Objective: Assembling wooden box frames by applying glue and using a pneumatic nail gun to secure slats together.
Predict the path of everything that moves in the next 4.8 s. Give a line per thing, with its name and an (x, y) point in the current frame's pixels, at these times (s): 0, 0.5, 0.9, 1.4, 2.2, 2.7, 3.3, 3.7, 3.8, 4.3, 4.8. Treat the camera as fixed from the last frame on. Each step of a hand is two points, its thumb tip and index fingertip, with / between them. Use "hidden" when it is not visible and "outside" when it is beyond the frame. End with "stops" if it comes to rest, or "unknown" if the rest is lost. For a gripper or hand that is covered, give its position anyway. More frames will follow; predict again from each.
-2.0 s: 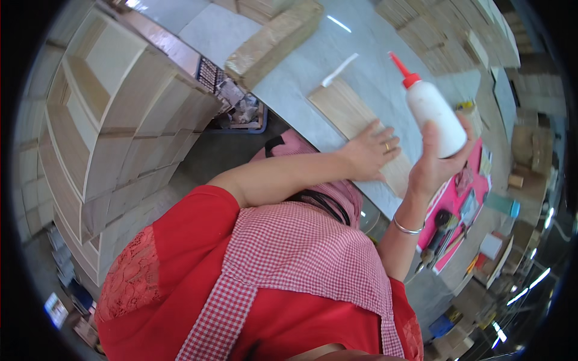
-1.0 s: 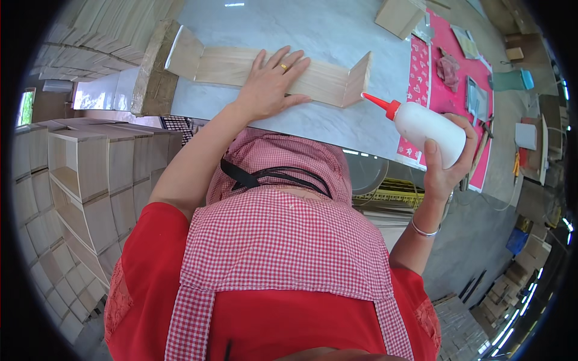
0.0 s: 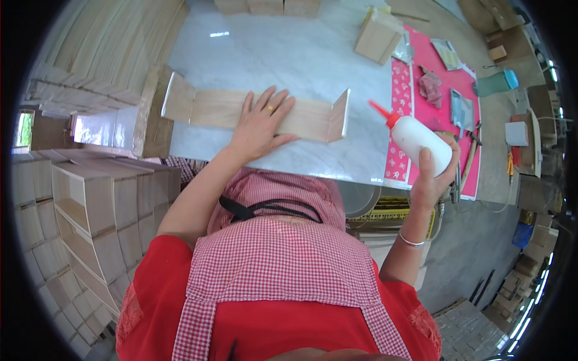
white glue bottle with red nozzle: (418, 143) (404, 76) (406, 83) stops
long pale wooden slat: hidden hidden hidden hidden (292, 49) (257, 63) (209, 105) (227, 119) (227, 117) (243, 107) (244, 106)
left hand: (292, 136)/(291, 99) (282, 118)/(276, 78) unknown
right hand: (417, 141)/(439, 130) (401, 77)/(414, 83) (415, 87)/(425, 85) (424, 89)/(436, 81) (428, 94)/(427, 76) (389, 107)/(402, 85) (342, 157)/(358, 104) (314, 149)/(325, 100) (311, 150)/(322, 101) stops

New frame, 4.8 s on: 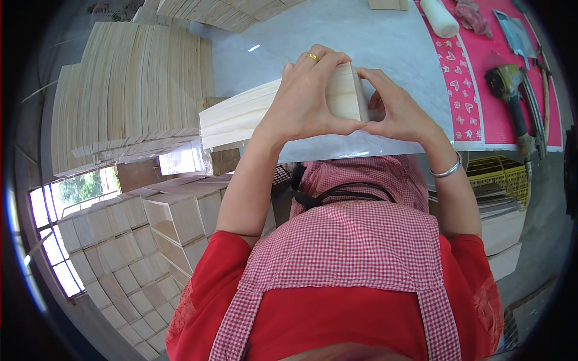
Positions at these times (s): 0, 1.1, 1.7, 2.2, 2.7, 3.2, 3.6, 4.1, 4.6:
pneumatic nail gun: (515, 99) (515, 99) (515, 99) (515, 99) (515, 99) (515, 99) (515, 99) (515, 99) (521, 75)
left hand: (354, 125)/(347, 62) (354, 120)/(346, 61) (352, 122)/(344, 63) (355, 126)/(345, 64) (352, 126)/(343, 65) (351, 126)/(342, 63) (355, 126)/(344, 62) (362, 113)/(347, 56) (370, 110)/(357, 52)
right hand: (362, 127)/(358, 72) (360, 138)/(363, 112) (358, 128)/(368, 68) (368, 77)/(355, 65) (349, 70)/(338, 80) (351, 82)/(339, 76) (358, 119)/(343, 69) (503, 89)/(514, 81) (522, 91)/(529, 83)

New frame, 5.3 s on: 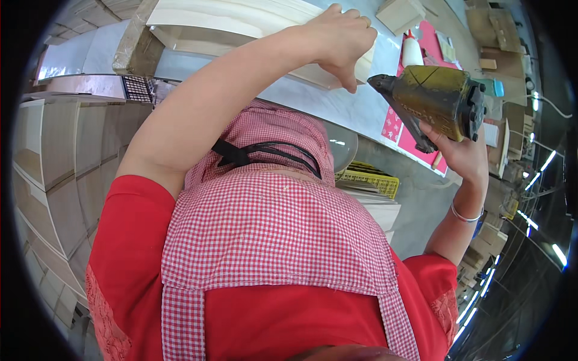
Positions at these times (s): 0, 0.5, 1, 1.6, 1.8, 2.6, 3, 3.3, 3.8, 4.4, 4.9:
wooden box frame: (262, 38) (262, 38) (262, 38) (262, 38) (262, 38) (348, 64) (332, 55) (340, 61) (335, 63) stops
long pale wooden slat: (262, 20) (261, 20) (261, 19) (259, 22) (259, 21) (363, 55) (353, 44) (359, 47) (362, 56) stops
pneumatic nail gun: (432, 101) (430, 94) (438, 62) (434, 49) (434, 48) (474, 128) (467, 105) (454, 76) (392, 17) (384, 15) (384, 12)
left hand: (344, 81)/(360, 41) (349, 83)/(358, 44) (348, 86)/(349, 39) (348, 87)/(352, 40) (351, 90)/(357, 43) (335, 94)/(338, 70) (282, 46)/(285, 26) outside/(311, 14) (314, 12)/(303, 22) (306, 39)/(311, 6) (304, 62)/(314, 8)
right hand: (423, 128)/(431, 101) (423, 124)/(429, 97) (428, 87)/(437, 71) (427, 77)/(430, 58) (428, 77)/(433, 63) (463, 138)/(469, 135) (462, 126)/(468, 120) (457, 106)/(465, 82) (420, 72)/(423, 45) (412, 69)/(411, 35) (412, 68)/(411, 35)

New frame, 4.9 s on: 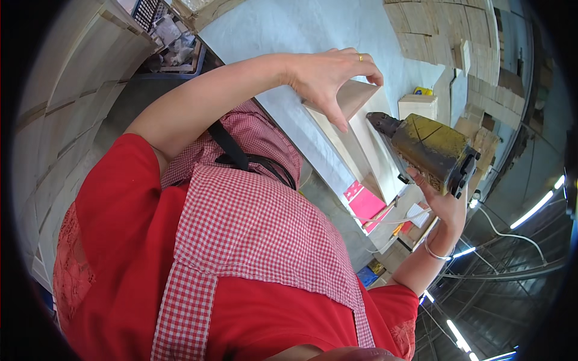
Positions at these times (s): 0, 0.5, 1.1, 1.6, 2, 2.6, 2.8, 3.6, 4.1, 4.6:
wooden box frame: (357, 140) (357, 139) (359, 139) (361, 139) (361, 139) (367, 136) (369, 123) (371, 124) (369, 116) (348, 106)
long pale wooden slat: (377, 146) (378, 143) (378, 143) (377, 143) (377, 142) (384, 139) (387, 126) (390, 128) (396, 117) (378, 101)
pneumatic nail gun: (429, 152) (437, 143) (440, 122) (440, 118) (439, 116) (438, 136) (441, 152) (431, 141) (466, 182) (394, 188)
left hand: (339, 123)/(377, 84) (340, 126)/(377, 87) (364, 92)/(369, 82) (370, 92)/(361, 95) (369, 94)/(362, 97) (340, 100)/(361, 72) (340, 74)/(364, 54) (341, 73)/(367, 53) (329, 63)/(344, 48) (309, 34)/(302, 27)
right hand: (408, 177)/(423, 155) (418, 163)/(433, 144) (420, 148)/(433, 129) (420, 144)/(429, 133) (419, 144)/(428, 133) (418, 145)/(432, 127) (419, 151)/(434, 133) (410, 143)/(425, 122) (442, 165)/(452, 158) (378, 190)/(395, 184)

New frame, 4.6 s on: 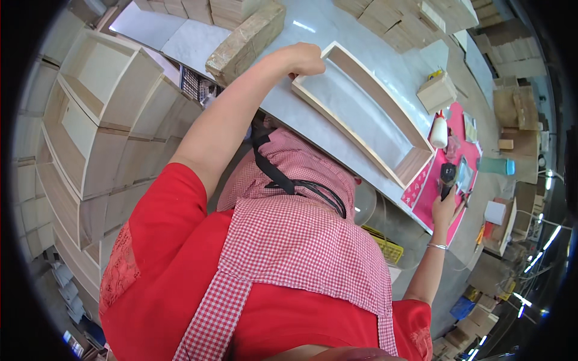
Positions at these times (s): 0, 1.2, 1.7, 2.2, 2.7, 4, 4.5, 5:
wooden box frame: (366, 113) (421, 81) (434, 99) (432, 99) (392, 58) (349, 111) (359, 111) (355, 108)
pneumatic nail gun: (448, 179) (439, 191) stops
hammer with wooden handle: (459, 209) (464, 206) (532, 159) (525, 159) (510, 188) (450, 222) stops
left hand: (312, 70)/(307, 68) (448, 40)/(460, 23) (463, 90)/(479, 61) (463, 89)/(478, 60) outside (268, 63)/(278, 70) (306, 26)/(311, 46) (292, 54)/(298, 61)
right hand: (441, 196)/(455, 182) (454, 206)/(457, 208) (498, 184)/(517, 164) (496, 191)/(515, 169) (488, 201)/(491, 199) (392, 174)/(393, 163) (439, 147)/(422, 139) (431, 152)/(413, 145)

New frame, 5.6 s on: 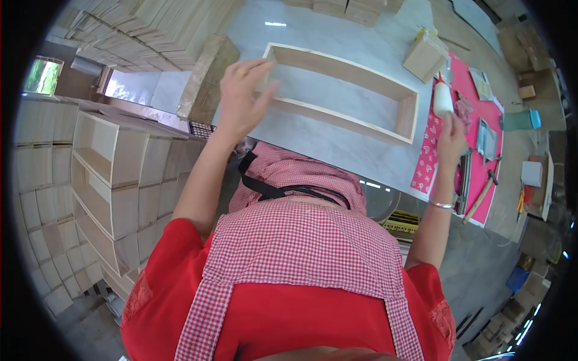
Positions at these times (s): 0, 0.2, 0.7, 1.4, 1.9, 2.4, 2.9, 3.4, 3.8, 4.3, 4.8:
white glue bottle with red nozzle: (443, 99) (443, 99) (454, 102) (315, 91) (290, 84) (298, 60) (312, 41) (366, 59) (413, 85) (447, 109) (457, 131)
left hand: (276, 85)/(271, 61) (312, 74)/(309, 49) (330, 113)/(326, 92) (334, 143)/(347, 122) (334, 149)/(349, 128) (335, 145)/(350, 123) (334, 143)/(349, 122) (330, 142)/(345, 121) (324, 140)/(341, 119) (320, 141)/(338, 116) (321, 139)/(337, 115)
right hand: (444, 117)/(444, 116) (444, 107)/(458, 107) (449, 104)/(463, 109) (340, 94)/(360, 72) (313, 93)/(330, 63) (314, 70)/(336, 45) (323, 46)/(347, 29) (375, 63)/(397, 51) (419, 88)/(438, 81) (449, 109)/(465, 106) (459, 129)/(474, 126)

